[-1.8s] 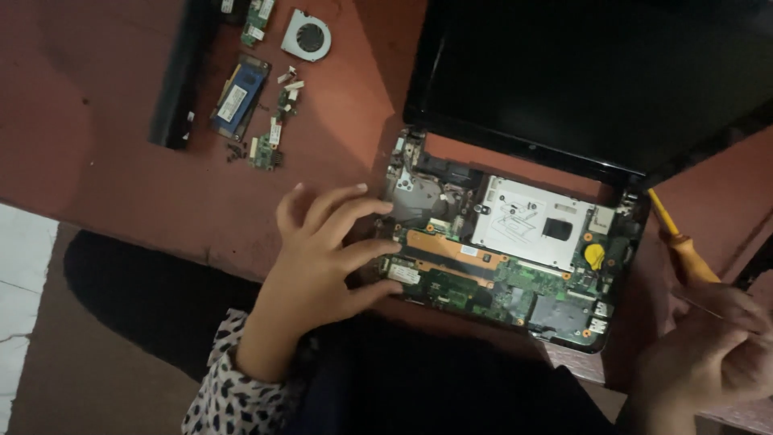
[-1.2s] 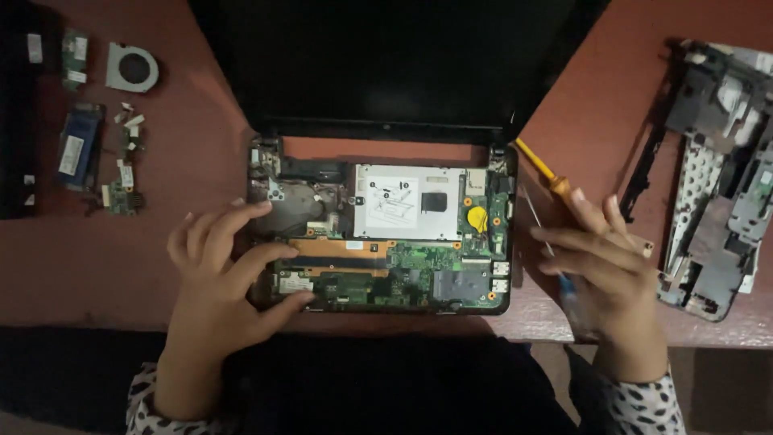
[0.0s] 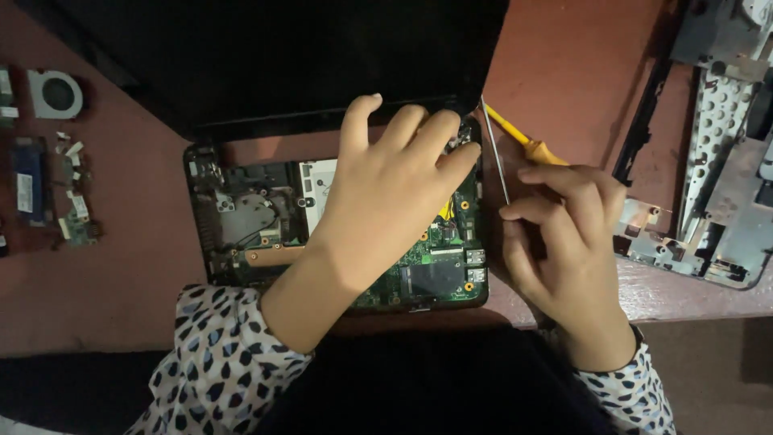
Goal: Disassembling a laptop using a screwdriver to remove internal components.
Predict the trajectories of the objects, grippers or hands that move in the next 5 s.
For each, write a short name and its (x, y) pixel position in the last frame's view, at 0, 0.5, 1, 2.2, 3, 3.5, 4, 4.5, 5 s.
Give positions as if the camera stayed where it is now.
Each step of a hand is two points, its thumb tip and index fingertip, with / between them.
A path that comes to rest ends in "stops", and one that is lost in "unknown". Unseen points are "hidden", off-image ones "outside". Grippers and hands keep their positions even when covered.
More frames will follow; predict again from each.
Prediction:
thin screwdriver with clear blue handle: (506, 199) (509, 197) (510, 202) (637, 307) (602, 333) (571, 353) (604, 322) (571, 338) (633, 303)
left hand: (418, 153)/(451, 160) (421, 135)/(451, 151) (463, 231)/(464, 222) (471, 257)/(453, 231) (472, 256)/(456, 231) (470, 255)/(456, 230) (469, 257)/(455, 231) (470, 255)/(455, 229) (417, 207)/(441, 207)
right hand: (513, 215)/(509, 213) (509, 213)/(506, 207) (492, 235)/(505, 224) (708, 332)/(717, 344) (657, 393)/(724, 404) (615, 389)/(605, 382) (634, 325)/(638, 338) (611, 364)/(633, 363) (698, 345)/(738, 341)

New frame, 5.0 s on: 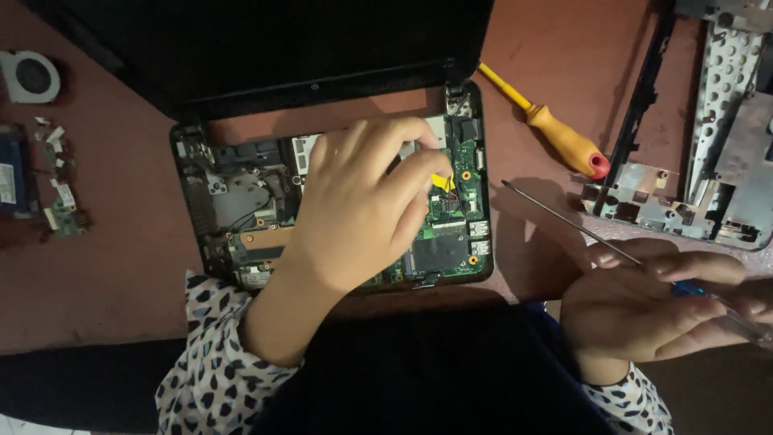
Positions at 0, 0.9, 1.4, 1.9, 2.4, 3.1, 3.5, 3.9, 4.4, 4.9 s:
thin screwdriver with clear blue handle: (640, 265) (639, 251) (636, 252) (637, 252) (633, 254) (635, 227) (631, 233) (640, 236) (640, 243) (622, 240)
yellow coin cell battery: (441, 180) (448, 171) (442, 166) (447, 163) (456, 165) (25, 109) (73, 106) (70, 109) stops
left hand: (413, 175)/(438, 172) (411, 180)/(428, 204) (419, 178)/(432, 213) (436, 176)/(436, 190) (440, 175)/(442, 195) outside/(5, 134) (29, 133)/(47, 134) (75, 156)/(79, 135) (413, 144)/(454, 134) (422, 82)/(450, 104)
right hand: (709, 303)/(752, 294) (708, 282)/(736, 281) (702, 286)/(749, 282) (705, 287)/(747, 275) (700, 281)/(742, 274) (698, 266)/(689, 238) (695, 276)/(679, 254) (698, 265)/(729, 268) (691, 265)/(760, 261) (661, 256)/(722, 265)

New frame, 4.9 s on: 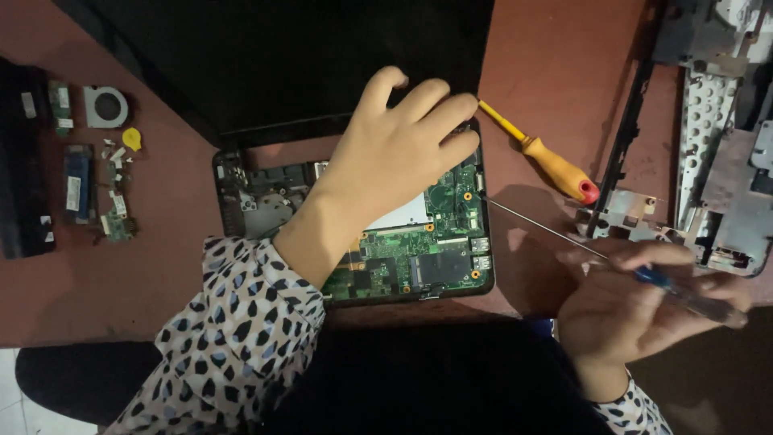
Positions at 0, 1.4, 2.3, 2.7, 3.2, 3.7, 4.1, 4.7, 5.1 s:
thin screwdriver with clear blue handle: (614, 260) (602, 241) (565, 229) (498, 212) (469, 216) stops
yellow screwdriver with red cap: (536, 150) (536, 150) (536, 150) (536, 150) (538, 154) (593, 172) (591, 192) (444, 215) (188, 226)
left hand: (430, 116)/(454, 134) (384, 217)/(375, 173) (299, 267)/(289, 238) (268, 302)/(252, 258) (232, 324)/(221, 282) (218, 270)/(218, 254) (206, 280)/(214, 263) (223, 240)/(225, 230) (229, 267)/(225, 252)
right hand: (648, 274)/(702, 282) (630, 261)/(677, 267) (580, 235)/(605, 246) (504, 229)/(518, 235) (567, 204)/(596, 182) (627, 190)/(639, 202) (607, 182)/(600, 172) (454, 203)/(463, 186) (208, 249)/(209, 216)

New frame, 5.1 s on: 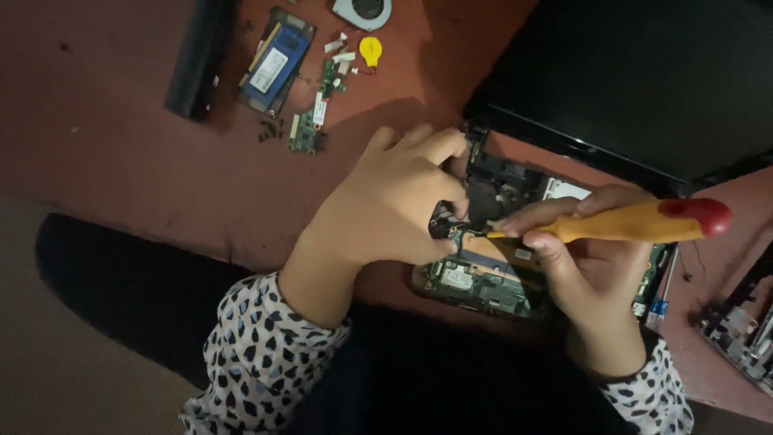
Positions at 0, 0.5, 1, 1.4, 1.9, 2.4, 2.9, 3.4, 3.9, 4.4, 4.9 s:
yellow screwdriver with red cap: (604, 225) (574, 250) (551, 266) (545, 280) (539, 283) (543, 282) (529, 280) (532, 291) (528, 284) (538, 259) (540, 267)
left hand: (448, 244)/(448, 226) (442, 245)/(440, 231) (442, 246)/(444, 231) (447, 252)/(445, 231) (449, 247)/(443, 233) (447, 245)/(445, 235) (445, 243)/(447, 225) (444, 240)/(458, 216) (447, 244)/(462, 210) (445, 245)/(467, 207) (448, 241)/(440, 231)
right hand: (532, 237)/(573, 212) (500, 265)/(546, 231) (481, 281)/(523, 246) (480, 295)/(524, 257) (484, 282)/(474, 254) (484, 280)/(502, 276) (491, 290)/(496, 258) (492, 318)/(508, 303) (491, 292)/(493, 278) (512, 272)/(505, 233) (499, 273)/(526, 253)

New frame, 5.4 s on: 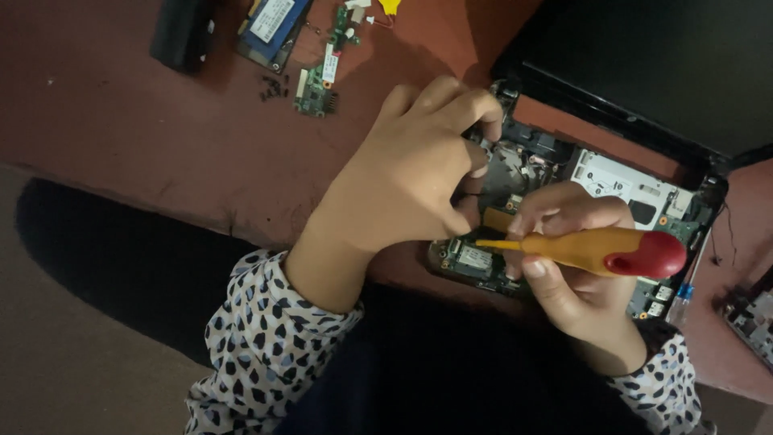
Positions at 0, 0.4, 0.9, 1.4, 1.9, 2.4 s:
yellow screwdriver with red cap: (580, 249) (580, 238) (593, 253) (583, 252) (586, 246) (595, 260)
left hand: (467, 205)/(448, 201) (467, 175)/(459, 171) (482, 209)/(476, 167) (476, 229)/(473, 197) (469, 204)/(462, 188) (467, 196)/(463, 200)
right hand: (528, 254)/(554, 230) (541, 250)/(535, 230) (545, 260)/(569, 230) (546, 261)/(569, 215) (554, 254)/(574, 213) (557, 263)/(577, 240)

